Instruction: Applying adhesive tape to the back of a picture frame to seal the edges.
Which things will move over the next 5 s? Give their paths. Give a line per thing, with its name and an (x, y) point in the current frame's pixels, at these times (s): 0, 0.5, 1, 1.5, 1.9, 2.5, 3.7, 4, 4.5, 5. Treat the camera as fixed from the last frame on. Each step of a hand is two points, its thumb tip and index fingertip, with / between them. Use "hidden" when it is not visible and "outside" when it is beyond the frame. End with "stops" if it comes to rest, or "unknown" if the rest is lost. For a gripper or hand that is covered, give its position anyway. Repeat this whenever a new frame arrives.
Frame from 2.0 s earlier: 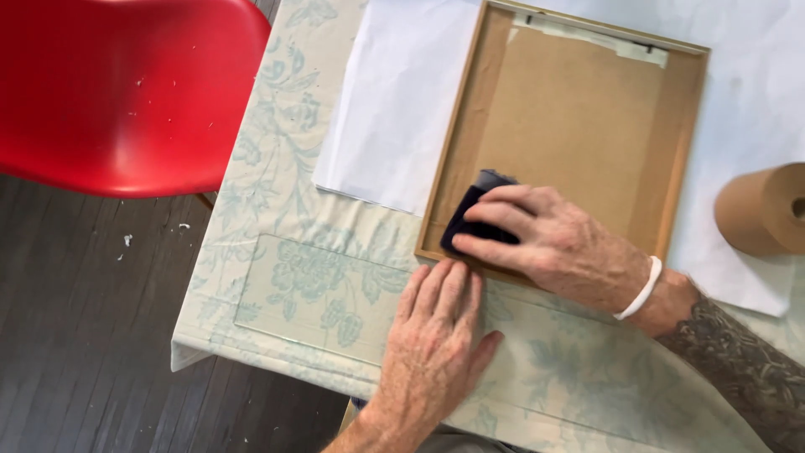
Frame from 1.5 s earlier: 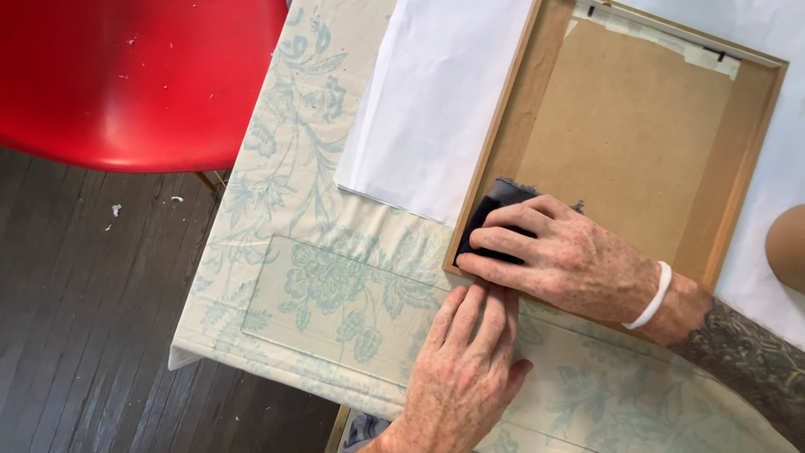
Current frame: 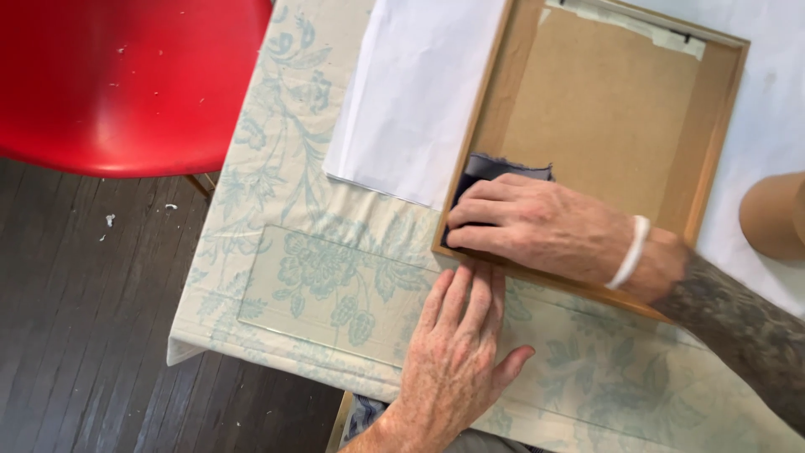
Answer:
dark blue folded cloth: (496, 186) (564, 222) (681, 256) (699, 260) (686, 241) (701, 255) (704, 278) (695, 280) (755, 212) (712, 348)
left hand: (530, 353)/(495, 270) (531, 342)/(497, 276) (527, 342)/(493, 275) (525, 336)/(497, 278) (620, 365)/(599, 299) (603, 364)/(597, 298) (596, 360)/(597, 298) (595, 361)/(597, 300) (611, 380)/(601, 303) (529, 320)/(521, 260)
right hand: (473, 243)/(453, 234) (558, 272)/(530, 271) (702, 311)/(660, 312) (702, 297)/(658, 302) (673, 307)/(654, 305) (670, 286)/(649, 290) (682, 304)/(653, 311) (661, 301)/(651, 310) (696, 255)/(672, 244) (720, 344)/(671, 331)

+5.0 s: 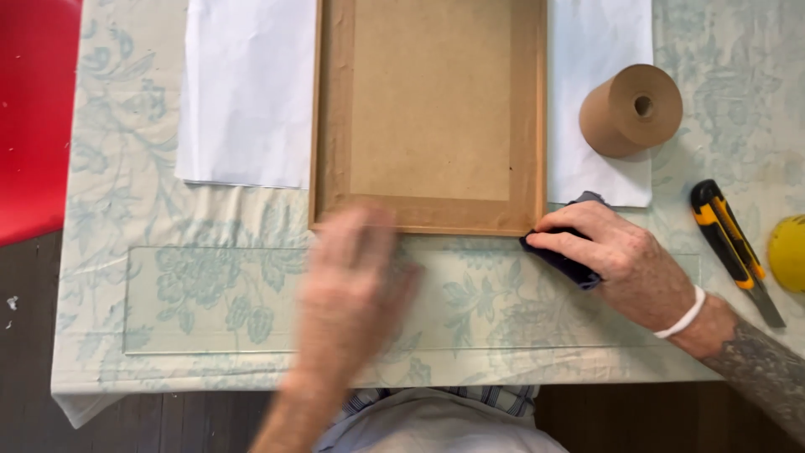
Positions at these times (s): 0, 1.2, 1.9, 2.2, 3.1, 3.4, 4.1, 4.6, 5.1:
dark blue folded cloth: (569, 244) (392, 246) (334, 221) (324, 185) (344, 203) (349, 200) (391, 173) (508, 182) (554, 181)
left hand: (417, 266)/(388, 212) (286, 245)/(294, 215) (416, 291)/(365, 238) (419, 294)/(364, 240) (417, 294)/(361, 234) (416, 293)/(361, 236) (408, 287)/(364, 235) stops
right hand: (575, 240)/(534, 240) (374, 251)/(353, 239) (316, 215)/(293, 208) (301, 215)/(298, 207) (311, 216)/(302, 211) (320, 219)/(306, 210) (376, 212)/(360, 219) (496, 220)/(470, 233) (559, 221)/(526, 233)

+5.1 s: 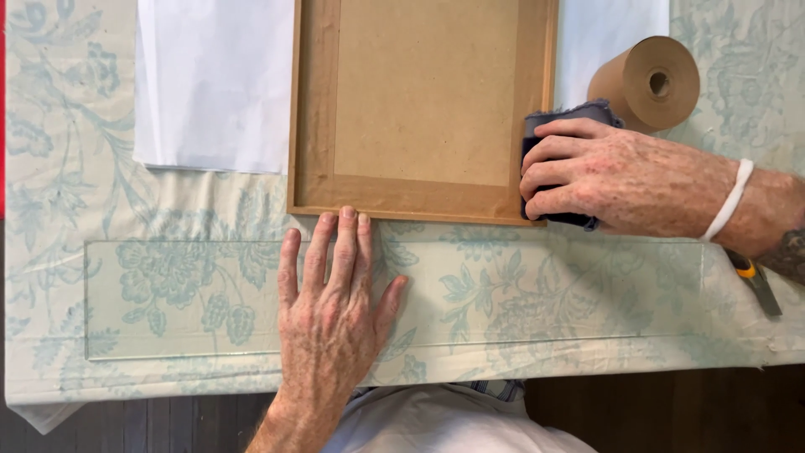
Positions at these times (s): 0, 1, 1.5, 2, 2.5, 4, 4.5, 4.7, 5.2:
dark blue folded cloth: (563, 157) (575, 153) (568, 123) (573, 109) (571, 205) (736, 159) stops
wooden picture frame: (424, 69) (424, 69) (424, 69) (424, 69) (424, 69) (424, 77) hidden hidden (472, 13)
left hand: (403, 274)/(362, 216) (403, 270)/(362, 218) (513, 277)/(478, 213) (509, 283)/(477, 216) (509, 284)/(478, 214) (462, 253)/(442, 237) (421, 229)/(365, 134) unknown
right hand: (567, 201)/(532, 214) (558, 196)/(531, 208) (543, 190)/(518, 197) (543, 160)/(526, 160) (553, 197)/(534, 199) outside unknown

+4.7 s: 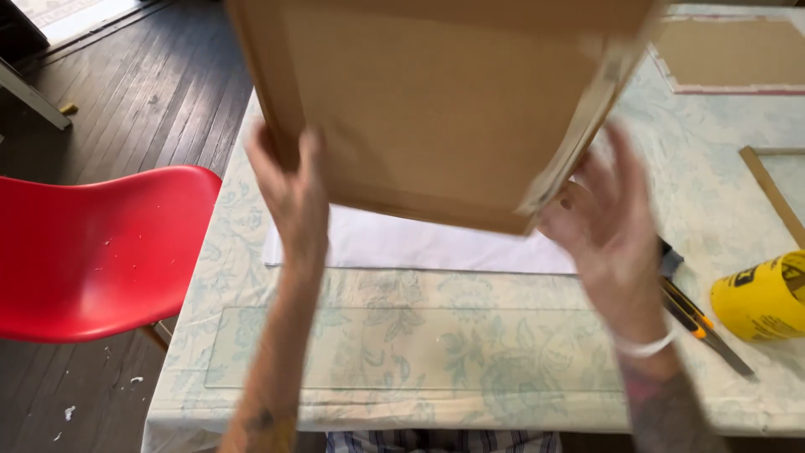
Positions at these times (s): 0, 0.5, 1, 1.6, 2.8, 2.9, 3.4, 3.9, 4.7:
wooden picture frame: (440, 82) (435, 176) (430, 200) (424, 207) (420, 200) stops
roll of brown paper tape: (569, 208) (569, 208) (569, 208) (569, 208) (569, 208) (569, 208) (571, 209) (509, 266) (397, 252)
left hand: (312, 129)/(277, 108) (429, 88)/(408, 79) (421, 135)/(412, 130) (423, 146)/(425, 129) (594, 254)/(588, 165) (605, 249)/(588, 169) (578, 243)/(571, 181) (530, 283)/(489, 230) (326, 251)/(338, 222)
right hand: (548, 201)/(599, 121) (472, 305)/(466, 291) (447, 298)/(440, 289) (454, 303)/(431, 281) (553, 424)/(523, 419) (565, 427)/(530, 422) (542, 436)/(531, 425) (478, 301)/(531, 260) (379, 284)/(395, 236)

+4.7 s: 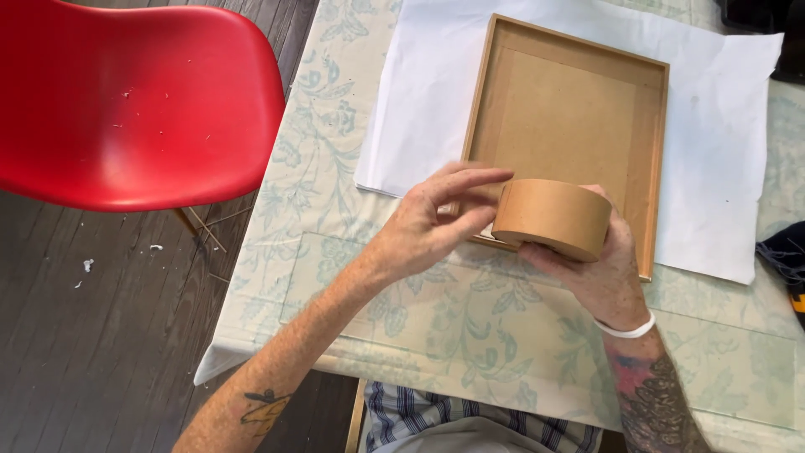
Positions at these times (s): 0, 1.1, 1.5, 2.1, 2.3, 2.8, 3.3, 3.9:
left hand: (493, 211)/(514, 172) (457, 241)/(463, 219) (462, 227)/(457, 210) (459, 228)/(459, 210) (461, 223)/(456, 214) (462, 222)/(453, 219) (461, 223)/(453, 222) (461, 224)/(450, 226)
right hand: (514, 251)/(555, 198) (522, 265)/(545, 210) (525, 251)/(549, 208) (525, 253)/(548, 210) (524, 253)/(548, 209) (525, 252)/(549, 208) (524, 252)/(548, 208) (533, 253)/(560, 213)

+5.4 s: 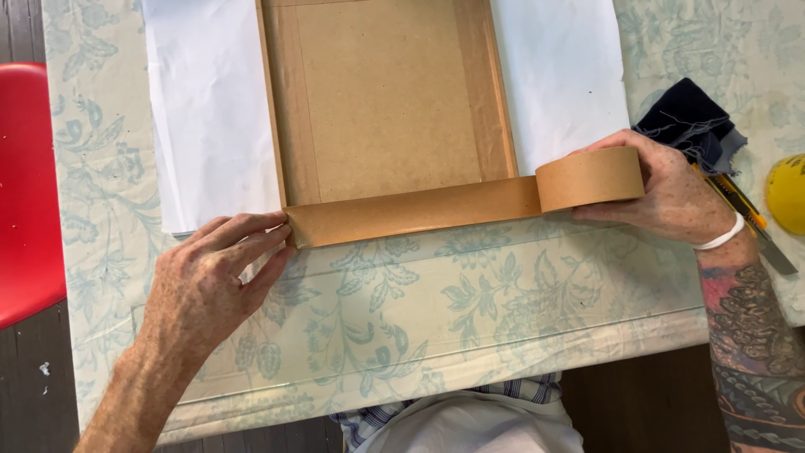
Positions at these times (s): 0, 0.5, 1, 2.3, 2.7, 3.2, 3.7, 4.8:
roll of brown paper tape: (589, 179) (572, 184) (559, 190) (593, 173) (587, 178) (590, 172) (596, 177) (633, 165)
left hand: (286, 242)/(288, 235) (286, 242)/(288, 236) (284, 245)/(285, 237) (565, 151)/(555, 144) (474, 171)/(530, 134) (475, 199)/(490, 175) (500, 224)/(502, 202) (649, 320)/(657, 307)
right hand: (581, 218)/(585, 163) (569, 220)/(571, 167) (566, 224)/(563, 171) (587, 206)/(613, 136) (598, 205)/(625, 133) (612, 202)/(643, 132) (616, 202)/(646, 132) (694, 159)/(707, 105)

